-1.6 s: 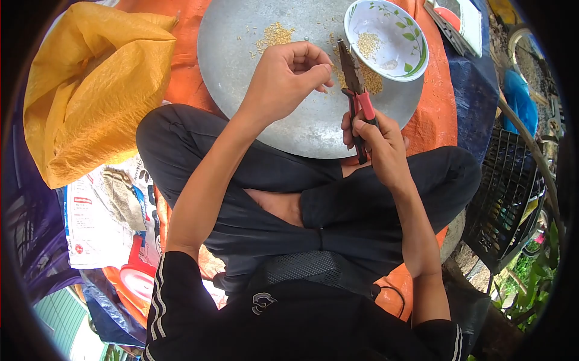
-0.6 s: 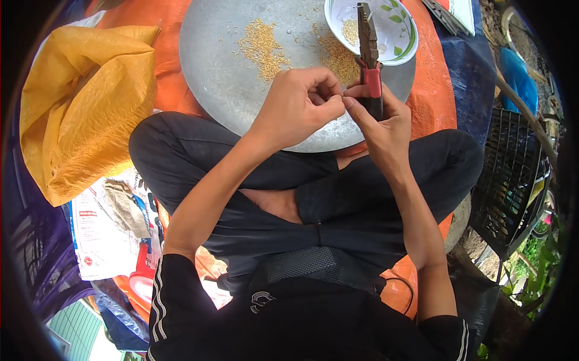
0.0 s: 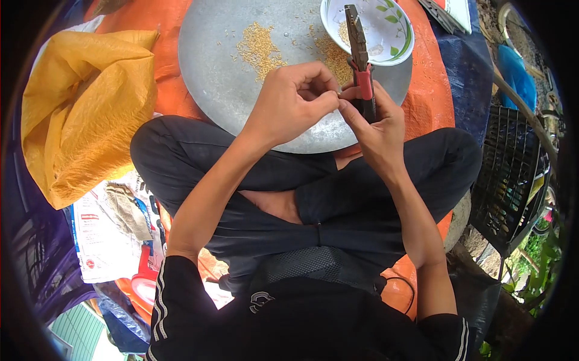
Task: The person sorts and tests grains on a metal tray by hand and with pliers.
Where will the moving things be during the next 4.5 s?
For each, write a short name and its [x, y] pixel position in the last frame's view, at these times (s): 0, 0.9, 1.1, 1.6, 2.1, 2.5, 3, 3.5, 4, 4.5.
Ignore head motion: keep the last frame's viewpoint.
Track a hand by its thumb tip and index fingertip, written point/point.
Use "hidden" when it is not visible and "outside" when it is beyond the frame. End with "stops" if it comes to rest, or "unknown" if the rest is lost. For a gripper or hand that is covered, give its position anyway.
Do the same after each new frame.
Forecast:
red and black handled pliers: [362, 74] [430, 70] [427, 71] [398, 62] [386, 62] [371, 63] [365, 65] [362, 67] [360, 68] [352, 72]
left hand: [330, 97]/[329, 95] [356, 22]/[348, 16] [356, 8]/[347, 3] [201, 38]/[198, 37] [235, 54]/[236, 52] [241, 69]/[241, 66] [248, 60]/[250, 58] [248, 56]/[244, 55] [252, 56]/[248, 54] [241, 53]/[240, 44]
right hand: [338, 105]/[344, 96] [413, 70]/[407, 72] [410, 70]/[404, 71] [379, 75]/[375, 80] [369, 77]/[368, 84] [357, 84]/[357, 90] [352, 88]/[354, 94] [349, 92]/[353, 97] [349, 93]/[351, 98] [343, 101]/[346, 104]

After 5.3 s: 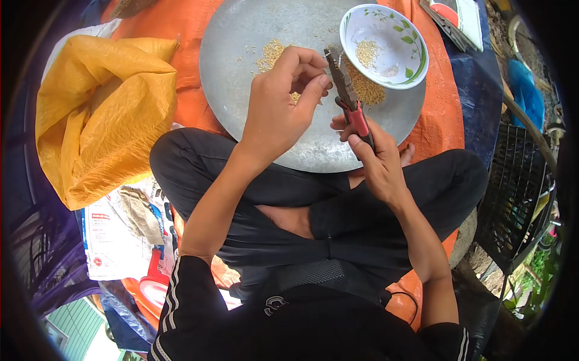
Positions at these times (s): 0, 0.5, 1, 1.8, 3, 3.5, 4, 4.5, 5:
red and black handled pliers: [352, 112] [351, 111] [349, 112] [347, 113] [390, 99] [380, 99] [378, 99] [373, 103] [360, 108]
left hand: [325, 77]/[320, 65] [322, 74]/[317, 64] [326, 76]/[322, 71] [327, 75]/[321, 72] [285, 83]/[281, 81] [298, 83]/[298, 81] [300, 85]/[300, 85] [333, 79]/[330, 80] [333, 72]/[339, 66]
right hand: [349, 137]/[341, 123] [347, 136]/[339, 123] [346, 138]/[337, 133] [344, 140]/[337, 129] [383, 118]/[372, 118] [376, 121]/[362, 124] [374, 125]/[366, 131] [369, 128]/[357, 125] [357, 143]/[349, 135]

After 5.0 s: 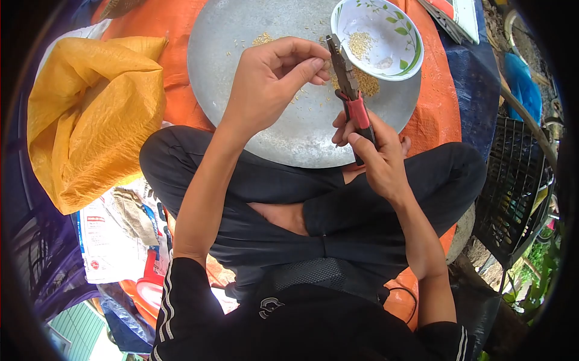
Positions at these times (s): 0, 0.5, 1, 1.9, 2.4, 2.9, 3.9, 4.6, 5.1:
red and black handled pliers: [353, 100] [347, 103] [346, 103] [348, 106] [353, 102] [396, 88] hidden [414, 83] [410, 84]
left hand: [323, 63]/[329, 57] [322, 65]/[312, 50] [322, 67]/[310, 53] [325, 71]/[314, 56] [327, 70]/[318, 57] [341, 51]/[334, 36] [371, 37]/[366, 16] [382, 39]/[376, 17] [380, 42]/[381, 23]
right hand: [350, 136]/[342, 128] [347, 138]/[336, 127] [344, 137]/[334, 132] [348, 132]/[344, 136] [351, 128]/[347, 136] [387, 110]/[378, 117] unknown

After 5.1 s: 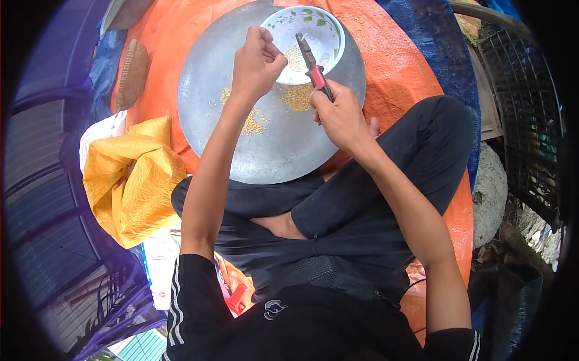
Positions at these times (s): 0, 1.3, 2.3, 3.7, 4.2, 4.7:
red and black handled pliers: [316, 75] [314, 74] [327, 71] [333, 69] stops
left hand: [281, 56]/[269, 42] [273, 51]/[264, 41] [270, 87]/[261, 81] [296, 61]/[301, 61] [295, 61]/[295, 60] [258, 77]/[255, 74]
right hand: [315, 92]/[318, 102] [315, 95]/[315, 101] [322, 85]/[315, 91] [323, 80]/[318, 85] stops

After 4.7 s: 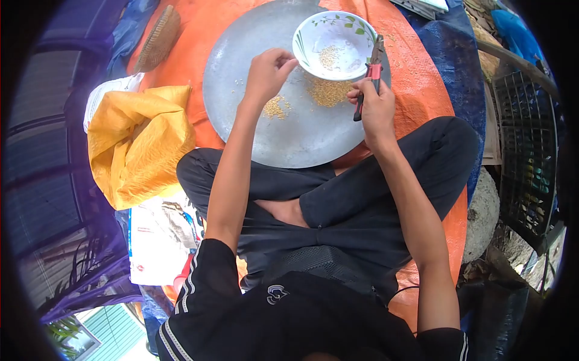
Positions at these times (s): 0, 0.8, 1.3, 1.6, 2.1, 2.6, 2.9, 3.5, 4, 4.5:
red and black handled pliers: [372, 72] [355, 76] [349, 78] [346, 80] [299, 110] [293, 118] stops
left hand: [297, 64]/[294, 61] [281, 102]/[281, 100] [283, 104]/[282, 102] [276, 101]/[275, 99] [263, 107]/[262, 100] [258, 104]/[255, 96] stops
right hand: [360, 79]/[354, 83] [347, 86]/[343, 92] [341, 91]/[338, 96] [337, 93]/[336, 100] [301, 135]/[307, 133] [295, 138]/[294, 135] [294, 140]/[290, 134] [294, 141]/[293, 141] [295, 141]/[293, 137] [295, 142]/[292, 133]

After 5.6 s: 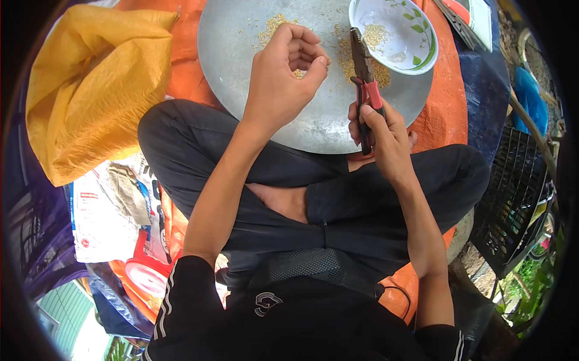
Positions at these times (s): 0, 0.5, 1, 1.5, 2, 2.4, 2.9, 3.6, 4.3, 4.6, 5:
red and black handled pliers: [367, 86] [417, 76] [442, 72] [437, 68] [434, 69] [439, 73] [436, 71] [440, 71] [437, 70] [441, 79] [443, 78]
left hand: [325, 60]/[314, 43] [381, 30]/[373, 13] [411, 54]/[409, 35] [409, 78]/[407, 69] [408, 82]/[404, 87] [399, 66]/[396, 68] [404, 36]/[399, 36] [416, 76]/[421, 75] [416, 76]/[414, 73] [400, 37]/[396, 32] [382, 21]/[376, 14]
right hand: [362, 106]/[353, 114] [408, 90]/[394, 92] [425, 79]/[415, 80] [418, 81]/[411, 83] [417, 82]/[411, 82] [421, 79]/[414, 82] [419, 77]/[413, 81] [425, 77]/[415, 79] [422, 79]/[415, 81] [426, 78]/[418, 82] [427, 79]/[419, 83]

